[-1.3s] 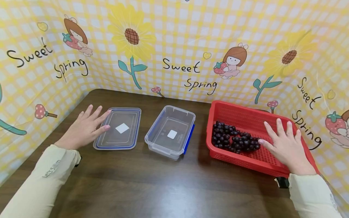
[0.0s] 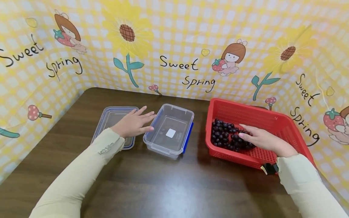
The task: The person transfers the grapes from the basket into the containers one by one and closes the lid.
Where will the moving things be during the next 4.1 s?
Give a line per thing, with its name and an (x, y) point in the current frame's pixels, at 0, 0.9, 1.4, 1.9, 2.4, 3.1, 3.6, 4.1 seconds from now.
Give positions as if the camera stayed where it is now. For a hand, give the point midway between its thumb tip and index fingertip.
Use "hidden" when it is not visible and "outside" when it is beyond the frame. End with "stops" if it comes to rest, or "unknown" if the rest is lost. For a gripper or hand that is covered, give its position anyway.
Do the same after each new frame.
right hand: (232, 129) (225, 125) (222, 123) (217, 120) (212, 124) (208, 129) stops

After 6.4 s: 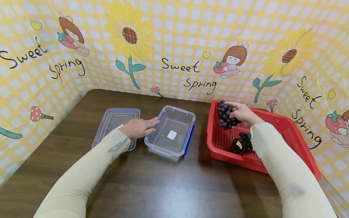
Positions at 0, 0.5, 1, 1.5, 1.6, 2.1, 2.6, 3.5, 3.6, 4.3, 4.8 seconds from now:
bunch of dark grapes: (227, 115) (217, 107) (196, 105) (180, 106) (177, 107) (171, 109) (169, 118) (166, 129) (165, 130) (163, 132) (163, 133)
right hand: (220, 109) (212, 101) (192, 99) (177, 101) (174, 102) (167, 104) (166, 114) (161, 125) (160, 126) (159, 127) (158, 124)

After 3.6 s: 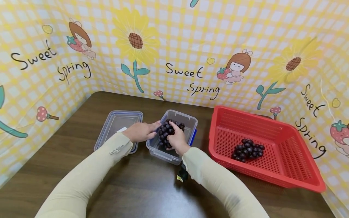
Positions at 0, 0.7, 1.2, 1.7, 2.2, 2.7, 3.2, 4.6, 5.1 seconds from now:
bunch of dark grapes: (249, 150) (249, 150) (249, 150) (249, 150) (249, 150) (249, 150) (249, 150) (241, 150) (238, 149)
right hand: (163, 130) (162, 130) (160, 127) (166, 122) (192, 122) (229, 128) (240, 131) (234, 150) (233, 150)

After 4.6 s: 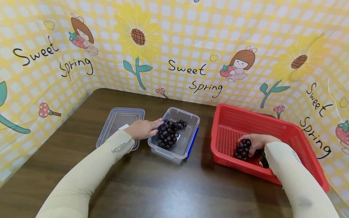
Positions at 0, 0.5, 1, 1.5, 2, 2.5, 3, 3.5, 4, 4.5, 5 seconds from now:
bunch of dark grapes: (244, 149) (242, 148) (242, 148) (243, 143) (246, 136) (246, 123) (228, 114) (198, 119) (177, 133) (176, 140) (176, 141)
right hand: (236, 149) (236, 150) (237, 147) (238, 142) (244, 134) (244, 121) (224, 111) (196, 112) (177, 127) (172, 135) (173, 137)

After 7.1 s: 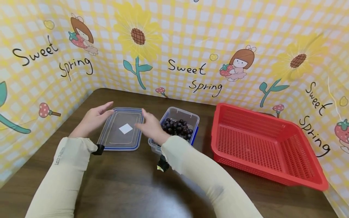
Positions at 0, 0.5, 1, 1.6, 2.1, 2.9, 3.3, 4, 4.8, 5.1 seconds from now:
clear plastic lid with blue rim: (122, 128) (122, 128) (122, 128) (122, 129) (120, 126) (153, 115) (173, 118) (180, 120) (184, 108) (184, 105)
left hand: (109, 106) (100, 117) (97, 128) (97, 140) (93, 136) (126, 123) (143, 124) (148, 120) (154, 107) (154, 106)
right hand: (134, 115) (129, 133) (131, 142) (134, 143) (131, 140) (166, 128) (183, 123) (194, 121) (193, 118) (192, 116)

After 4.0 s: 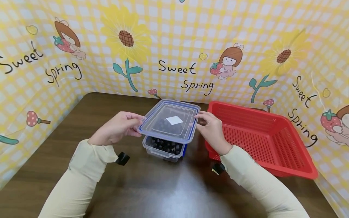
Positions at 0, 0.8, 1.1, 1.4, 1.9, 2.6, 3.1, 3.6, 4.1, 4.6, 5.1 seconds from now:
clear plastic lid with blue rim: (171, 121) (175, 108) (175, 105) (174, 106) (169, 107) (170, 118) (169, 121) (169, 123) (169, 125) (169, 127) (169, 129)
left hand: (141, 122) (146, 109) (146, 107) (145, 107) (144, 106) (148, 115) (148, 119) (148, 120) (148, 123) (149, 125) (149, 126)
right hand: (186, 120) (185, 118) (185, 115) (186, 113) (183, 107) (180, 120) (178, 123) (177, 130) stops

